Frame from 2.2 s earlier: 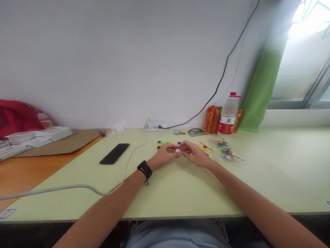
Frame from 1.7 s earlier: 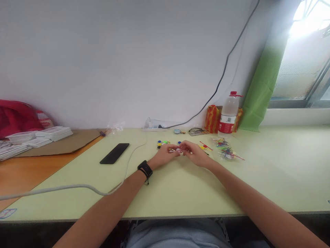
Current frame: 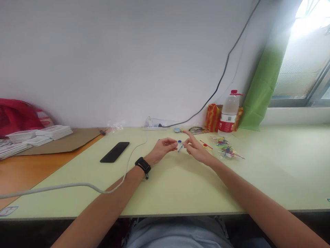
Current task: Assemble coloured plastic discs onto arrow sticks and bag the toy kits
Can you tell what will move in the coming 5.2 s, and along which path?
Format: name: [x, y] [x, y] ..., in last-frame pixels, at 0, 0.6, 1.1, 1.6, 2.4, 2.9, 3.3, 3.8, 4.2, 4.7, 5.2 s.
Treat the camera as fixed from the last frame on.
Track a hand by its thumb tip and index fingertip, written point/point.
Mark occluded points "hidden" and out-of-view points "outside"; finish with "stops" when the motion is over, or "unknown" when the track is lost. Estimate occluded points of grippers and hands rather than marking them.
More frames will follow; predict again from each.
white arrow stick: [179, 146] [179, 145] [179, 147] [179, 146] [181, 152] [190, 163] hidden hidden hidden hidden hidden
blue arrow stick: [181, 148] [181, 148] [181, 148] [181, 148] [181, 148] [181, 148] [181, 146] [178, 144] [183, 136] [185, 141] [185, 141]
left hand: [179, 145]/[177, 144] [178, 143]/[176, 143] [180, 147]/[180, 146] [178, 144]/[178, 144] [181, 150]/[179, 150] [181, 153]/[179, 156] [181, 157]/[182, 156] [176, 145]/[176, 146] [172, 143]/[173, 143] [174, 146]/[176, 147] [175, 147]/[176, 147]
right hand: [184, 143]/[182, 134] [184, 141]/[190, 151] [178, 147]/[183, 154] [182, 144]/[181, 141] [178, 150]/[185, 155] [186, 160]/[191, 161] [196, 150]/[195, 148] [188, 150]/[184, 148] [186, 146]/[184, 143] [187, 149]/[186, 145] [187, 148]/[186, 147]

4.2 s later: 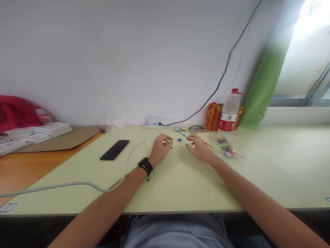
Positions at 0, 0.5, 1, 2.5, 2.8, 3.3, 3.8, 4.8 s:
blue plastic disc: [179, 140] [179, 140] [179, 140] [178, 149] [178, 149] [179, 150] [181, 150] [179, 144]
blue arrow stick: [184, 135] [185, 140] [185, 140] [182, 149] [182, 149] [182, 149] [181, 152] [180, 144]
left hand: [172, 142]/[173, 141] [174, 145]/[176, 145] [175, 146]/[176, 146] [183, 154]/[183, 149] [183, 154]/[184, 150] [184, 154]/[182, 153] [183, 148]/[182, 146] [179, 143]/[179, 142]
right hand: [186, 145]/[184, 142] [187, 147]/[185, 144] [187, 147]/[186, 146] [182, 145]/[187, 152] [182, 146]/[185, 151] [182, 149]/[183, 149] [184, 142]/[184, 141] [181, 143]/[184, 148]

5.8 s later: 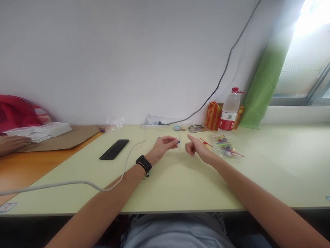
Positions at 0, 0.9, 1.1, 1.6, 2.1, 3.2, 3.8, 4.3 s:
blue plastic disc: [178, 143] [183, 156] [187, 153] [194, 147] [194, 148] hidden hidden hidden
blue arrow stick: [179, 143] [185, 155] [184, 151] [192, 145] [189, 147] [180, 159] hidden hidden
red arrow spinner: [205, 143] [205, 143] [205, 143] hidden hidden [180, 155] [177, 155] [177, 155]
yellow arrow spinner: hidden [202, 145] [199, 145] [193, 145] [188, 145] [181, 158] [179, 158] [176, 158]
green arrow spinner: hidden [206, 148] hidden hidden hidden [194, 161] stops
left hand: [178, 141]/[177, 141] [175, 138]/[173, 140] [168, 139]/[166, 136] [171, 145]/[166, 136] [171, 143]/[167, 135] [186, 164]/[189, 155] [187, 157]/[188, 150] [182, 153]/[182, 146]
right hand: [186, 136]/[190, 153] [182, 154]/[189, 157] [187, 156]/[192, 157] [194, 142]/[197, 137] [188, 149]/[186, 145] [185, 152]/[189, 157] [188, 135]/[186, 134] [191, 123]/[189, 123]

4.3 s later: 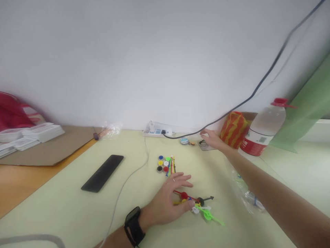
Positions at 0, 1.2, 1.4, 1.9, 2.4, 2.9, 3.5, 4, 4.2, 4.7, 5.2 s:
clear plastic bag: [206, 140] [199, 155] [198, 157] [188, 147] [190, 146] [178, 127] [182, 148] [184, 144] [179, 144] [179, 151] [179, 156]
left hand: [193, 205]/[193, 188] [176, 177]/[177, 176] [174, 174]/[174, 171] [170, 169]/[167, 165] [180, 155]/[171, 144] [170, 129]/[169, 143] [177, 143]/[174, 149] [177, 145]/[169, 150] [177, 146]/[167, 152] [178, 145]/[170, 154] [183, 145]/[184, 144]
right hand: [204, 136]/[201, 135] [214, 142]/[218, 143] [214, 138]/[219, 141] [195, 131]/[194, 129] [198, 131]/[195, 129] [182, 148]/[184, 137] [186, 143]/[187, 139] [202, 129]/[203, 129] [189, 140]/[189, 137] [191, 145]/[186, 148] [192, 165]/[174, 151]

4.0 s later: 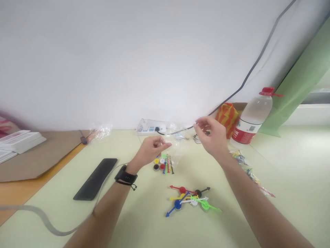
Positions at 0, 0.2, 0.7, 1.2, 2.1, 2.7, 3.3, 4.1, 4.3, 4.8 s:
red arrow spinner: [182, 189] [182, 189] [182, 189] [182, 189] [182, 189] [182, 189] [183, 191] [188, 139] [183, 144] [172, 152]
clear plastic bag: [178, 141] [173, 142] [174, 149] [174, 155] [172, 148] [172, 147] [164, 146] [172, 153] [172, 154] [170, 155]
left hand: [171, 144]/[164, 149] [171, 144]/[161, 151] [172, 143]/[165, 153] [176, 143]/[178, 141] [182, 158]/[181, 133] [174, 159]/[180, 141] [167, 157]/[165, 137] [173, 162]/[176, 145] [173, 160]/[179, 145] [172, 156]/[178, 148]
right hand: [195, 125]/[196, 124] [183, 137]/[183, 134] [185, 142]/[180, 145] [187, 164]/[168, 150] [190, 133]/[174, 141] [180, 137]/[175, 144] [179, 192]/[178, 190] [195, 136]/[194, 139] [190, 142]/[188, 144] [192, 150]/[189, 151]

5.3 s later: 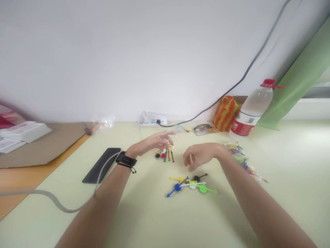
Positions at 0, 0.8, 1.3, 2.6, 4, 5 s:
yellow arrow spinner: [181, 180] [176, 174] [177, 175] [185, 131] [171, 146] [168, 144]
right hand: [192, 173]/[189, 169] [190, 183]/[189, 179] [188, 183]/[189, 178] [196, 127]/[192, 127] [183, 128]/[183, 138] [176, 196]/[176, 182]

